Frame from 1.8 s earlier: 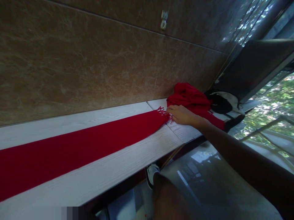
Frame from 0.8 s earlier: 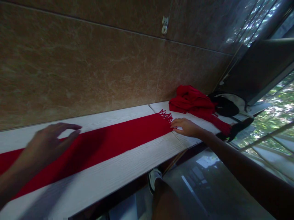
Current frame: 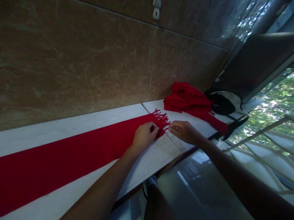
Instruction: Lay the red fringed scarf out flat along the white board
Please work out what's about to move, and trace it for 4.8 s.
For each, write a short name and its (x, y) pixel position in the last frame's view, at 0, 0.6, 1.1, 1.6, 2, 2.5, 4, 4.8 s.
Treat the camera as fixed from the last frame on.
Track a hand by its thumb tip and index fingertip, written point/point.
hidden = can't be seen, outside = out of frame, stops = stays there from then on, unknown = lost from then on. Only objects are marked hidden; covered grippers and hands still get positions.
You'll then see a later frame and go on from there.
left hand: (156, 129)/(157, 131) (157, 128)/(157, 130) (163, 134)/(158, 131) (158, 128)/(158, 131) (158, 129)/(158, 130) (157, 128)/(158, 130) (161, 133)/(160, 133) (155, 135)/(155, 132)
right hand: (168, 129)/(169, 132) (166, 128)/(164, 128) (166, 126)/(164, 125) (164, 128)/(165, 128) (164, 126)/(164, 128) (161, 128)/(162, 128) (164, 131)/(161, 132) (164, 131)/(162, 128)

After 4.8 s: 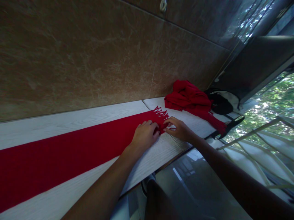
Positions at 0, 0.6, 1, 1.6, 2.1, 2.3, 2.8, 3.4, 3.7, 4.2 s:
red fringed scarf: (69, 155) (37, 167) (24, 170) (37, 166) (53, 161) (59, 160) (70, 155) (72, 155) stops
left hand: (157, 132)/(156, 129) (130, 144)/(135, 140) (122, 150)/(127, 146) (121, 148)/(128, 145) (144, 138)/(146, 136) (156, 135)/(156, 132) (156, 133)/(157, 134) stops
right hand: (165, 129)/(163, 126) (166, 128)/(164, 129) (167, 128)/(163, 129) (166, 125)/(162, 126) (169, 128)/(165, 128) (170, 128)/(165, 129) (170, 127)/(165, 127) (175, 128)/(173, 129) (176, 127)/(176, 129) (179, 126)/(180, 130)

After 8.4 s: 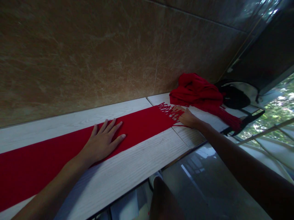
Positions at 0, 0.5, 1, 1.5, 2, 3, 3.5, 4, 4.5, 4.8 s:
red fringed scarf: (78, 150) (77, 151) (73, 151) (71, 153) (69, 154) (36, 168) (26, 173) (20, 178) (31, 175) (32, 175)
left hand: (123, 135)/(120, 122) (123, 135)/(121, 122) (124, 134)/(121, 122) (125, 134)/(121, 123) (127, 135)/(122, 122) (8, 167)/(13, 150) outside outside (72, 137)/(75, 125) (85, 144)/(87, 129)

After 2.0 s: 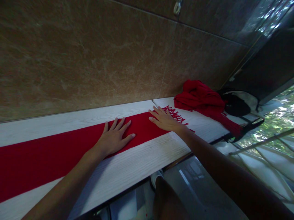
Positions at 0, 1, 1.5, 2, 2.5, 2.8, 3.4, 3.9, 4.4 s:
red fringed scarf: (83, 147) (53, 157) (43, 161) (39, 165) (47, 163) (48, 164) (58, 161) stops
left hand: (135, 133)/(130, 121) (31, 154)/(33, 140) outside outside (87, 131)/(88, 121) (98, 139)/(98, 126) (97, 138)/(97, 125) (102, 142)/(108, 126) (106, 147)/(111, 129)
right hand: (148, 120)/(148, 112) (137, 125)/(138, 116) (135, 127)/(137, 117) (123, 131)/(127, 120) (119, 128)/(124, 117) (122, 129)/(125, 118) (122, 128)/(124, 117) (115, 138)/(110, 126) (116, 140)/(110, 128)

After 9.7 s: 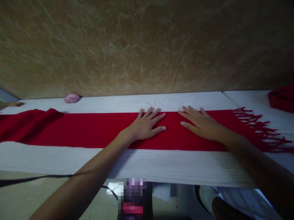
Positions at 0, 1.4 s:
right hand: (180, 123)/(175, 112) (218, 114)/(209, 110)

